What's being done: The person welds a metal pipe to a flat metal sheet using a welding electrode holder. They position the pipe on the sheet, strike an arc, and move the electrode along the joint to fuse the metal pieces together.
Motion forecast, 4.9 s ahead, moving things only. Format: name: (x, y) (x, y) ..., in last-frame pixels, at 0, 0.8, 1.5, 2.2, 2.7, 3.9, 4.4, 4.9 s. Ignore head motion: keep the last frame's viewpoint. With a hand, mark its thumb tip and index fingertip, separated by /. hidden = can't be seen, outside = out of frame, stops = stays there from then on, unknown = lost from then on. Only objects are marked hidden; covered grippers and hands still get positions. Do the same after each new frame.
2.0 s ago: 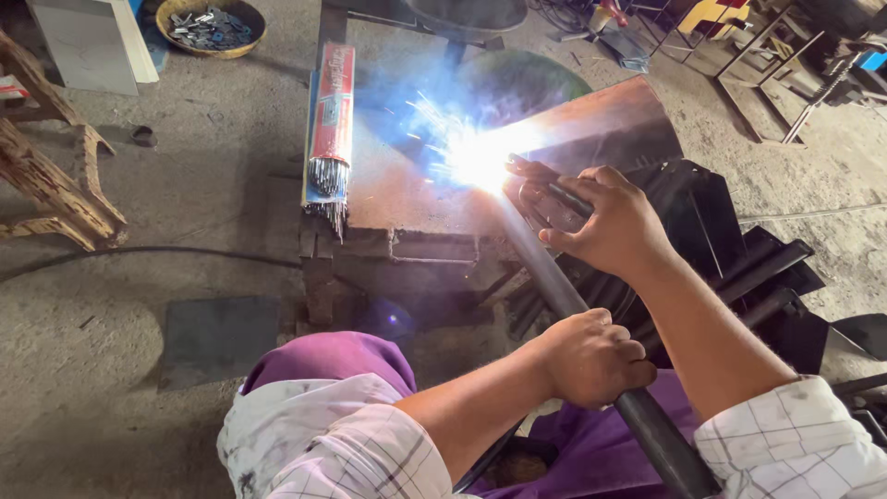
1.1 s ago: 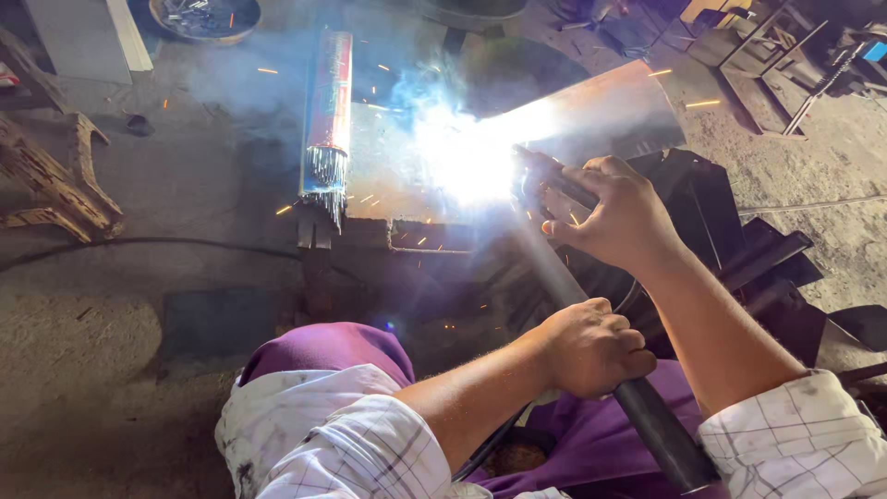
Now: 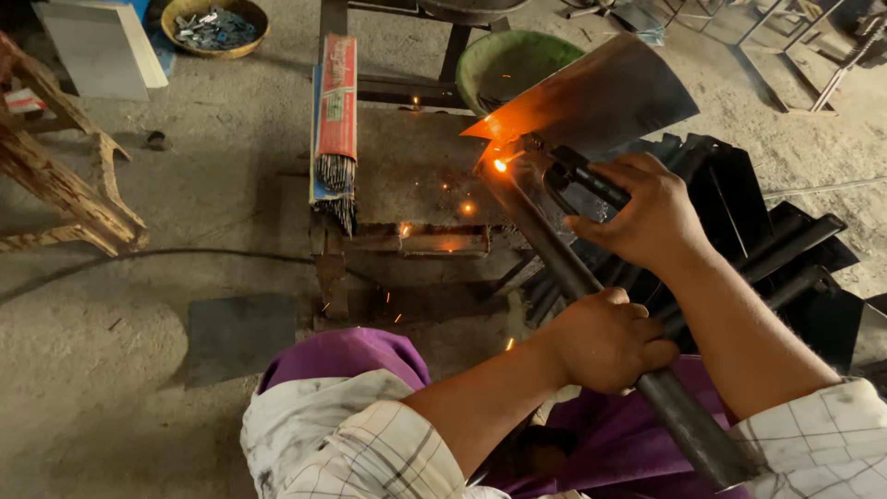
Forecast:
metal pipe with welded sheet blade: (568, 274) (496, 146) (502, 146) (498, 139) (498, 124) (474, 87) (466, 83) (461, 83)
black welding electrode holder: (582, 173) (601, 186) (592, 187) (580, 191) (576, 195) (562, 202) (552, 206) (546, 206)
left hand: (642, 379)/(653, 358) (480, 149)/(450, 129) (454, 123)/(434, 99) (449, 111)/(430, 75) (448, 70)/(437, 50) (452, 14)/outside (443, 3)/outside outside
right hand: (572, 227)/(594, 166) (587, 231)/(611, 186) (577, 223)/(585, 175) (565, 224)/(588, 183) (561, 230)/(585, 191) (545, 239)/(567, 201) (538, 242)/(562, 198) (533, 246)/(559, 202)

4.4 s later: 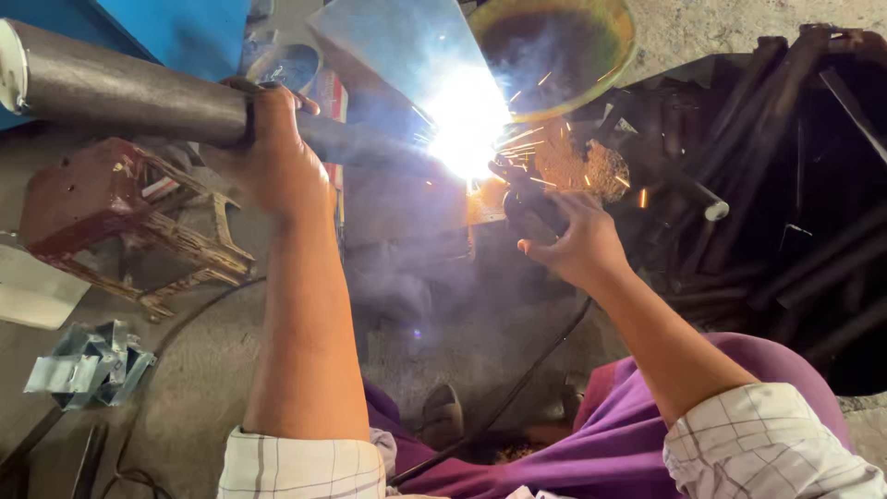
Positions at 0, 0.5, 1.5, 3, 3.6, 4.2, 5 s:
metal pipe with welded sheet blade: (340, 143) (342, 141) (349, 141) (366, 94) (386, 95) (389, 96) (395, 99)
black welding electrode holder: (534, 202) (530, 203) (527, 207) (517, 219) (515, 220) (510, 225) (509, 228)
left hand: (273, 94)/(246, 87) (272, 89)/(250, 84) (283, 85)/(255, 76) (354, 40)/(333, 46) (375, 25)/(345, 24) stops
right hand: (523, 246)/(548, 189) (522, 250)/(549, 194) (516, 253)/(541, 198) (500, 265)/(534, 225) (496, 265)/(532, 228) (491, 266)/(526, 234) (490, 265)/(524, 233)

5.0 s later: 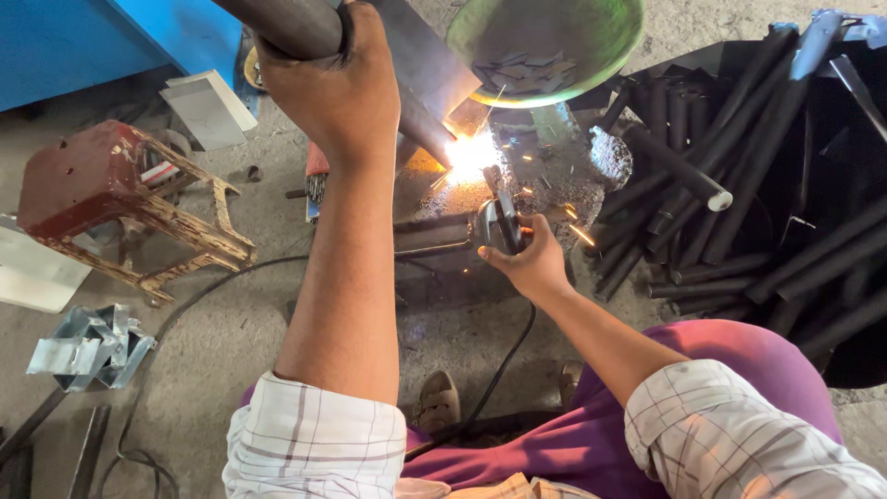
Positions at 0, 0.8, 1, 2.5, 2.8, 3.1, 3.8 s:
metal pipe with welded sheet blade: (374, 83) (398, 208) (420, 236) (457, 265) (460, 264) (456, 263) (449, 263)
black welding electrode holder: (503, 215) (575, 158) (565, 165) (534, 179) (536, 178) (537, 177) (544, 177)
left hand: (352, 2)/outside (399, 254)/(376, 238) (432, 359)/(423, 324) (480, 449)/(499, 407) (485, 444)/(502, 407) (478, 441)/(496, 402) (475, 436)/(484, 395)
right hand: (482, 252)/(518, 220) (555, 207)/(593, 146) (555, 218)/(582, 154) (537, 225)/(551, 171) (538, 223)/(552, 171) (539, 223)/(554, 172) (541, 222)/(561, 174)

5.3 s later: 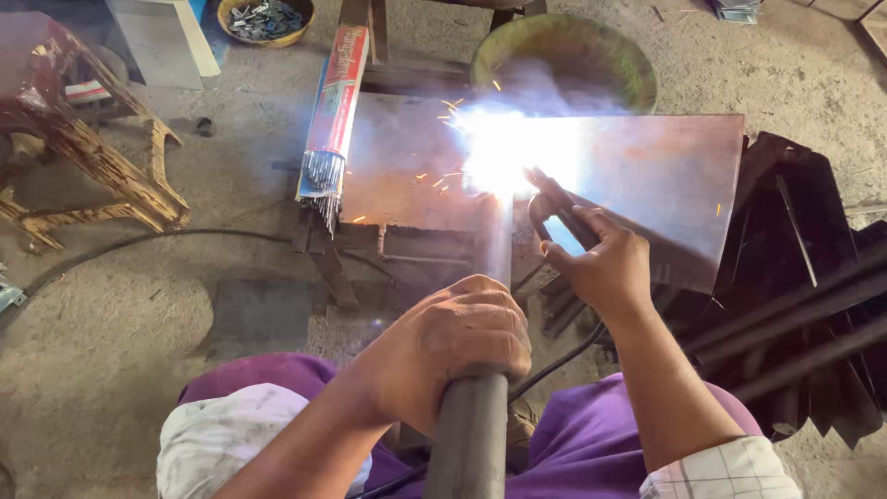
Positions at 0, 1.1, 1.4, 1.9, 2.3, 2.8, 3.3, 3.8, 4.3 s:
metal pipe with welded sheet blade: (492, 261) (489, 256) (486, 257) (484, 256) (485, 259) (484, 263) (490, 261) (479, 182) (501, 117)
black welding electrode holder: (561, 211) (559, 213) (559, 212) (561, 210) (561, 212) (559, 215) (571, 216) (790, 275) (809, 452)
left hand: (500, 433)/(514, 374) (496, 422)/(503, 361) (494, 415)/(498, 360) (493, 414)/(495, 363) (493, 420)/(503, 363) (496, 424)/(503, 366) (504, 411)/(513, 357) (492, 228)/(488, 200) (460, 101)/(427, 57)
right hand: (543, 244)/(579, 204) (542, 246)/(570, 208) (543, 243)/(564, 206) (546, 249)/(574, 214) (543, 249)/(567, 211) (541, 246)/(567, 211) (548, 240)/(574, 209) (840, 330)/(786, 279) (839, 453)/(798, 449)

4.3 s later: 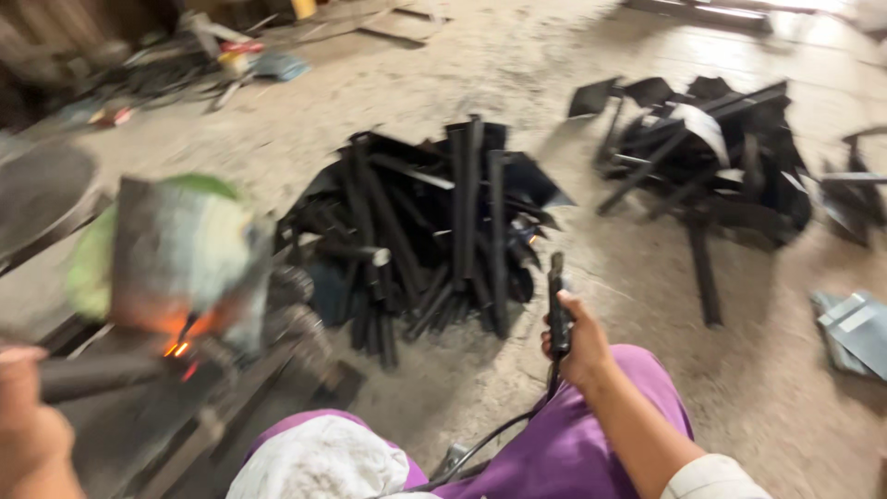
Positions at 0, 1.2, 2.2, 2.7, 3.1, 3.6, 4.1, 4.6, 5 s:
metal pipe with welded sheet blade: (132, 363) (576, 136) (576, 136) (576, 136) (576, 136) (576, 136) hidden hidden hidden
black welding electrode holder: (559, 308) (605, 343) (521, 308) (535, 315) (546, 309) (552, 300) (422, 322) (252, 412) (125, 478)
metal pipe with welded sheet blade: (498, 229) (498, 229) (498, 229) (436, 201) (449, 173) (363, 193) (80, 437) outside outside
left hand: (64, 403)/outside (425, 310)/(421, 294) (418, 275)/(411, 279) (452, 234)/(437, 232) (469, 198)/(452, 197) (384, 215)/(391, 216) (141, 375)/(166, 382) outside outside
right hand: (565, 294)/(555, 311) (615, 333)/(598, 342) (528, 305)/(519, 312) (547, 309)/(531, 320) (560, 302)/(540, 315) (557, 288)/(549, 297) (416, 330)/(426, 317) (243, 423)/(243, 398) (135, 498)/(130, 446)

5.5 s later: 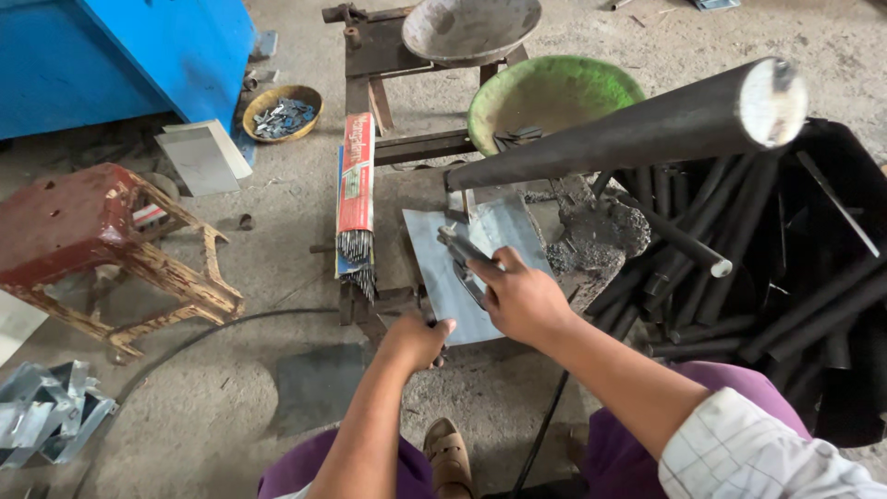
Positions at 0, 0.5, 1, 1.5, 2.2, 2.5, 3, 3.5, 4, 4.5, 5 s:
black welding electrode holder: (475, 263) (467, 244) (472, 249) (470, 251) (475, 251) (477, 252) (479, 255) (485, 254) stops
thin welding electrode rod: hidden hidden hidden hidden hidden hidden hidden (387, 293) (395, 294) (400, 303) (320, 272)
left hand: (452, 323)/(439, 337) (451, 327)/(439, 338) (452, 322)/(440, 341) (440, 314)/(426, 324) (368, 250)/(345, 251) (368, 255)/(354, 258) (371, 271)/(362, 266) (396, 329)/(397, 316) (398, 298)/(387, 275) (405, 312)/(393, 288) (338, 268)/(346, 258)
right hand: (489, 295)/(471, 262) (481, 280)/(467, 246) (479, 271)/(472, 248) (484, 281)/(471, 246) (492, 279)/(478, 248) (488, 280)/(477, 248) (486, 278)/(479, 244) (490, 275)/(482, 244) (489, 271)/(483, 241) (494, 272)/(486, 243) (494, 268)/(479, 240)

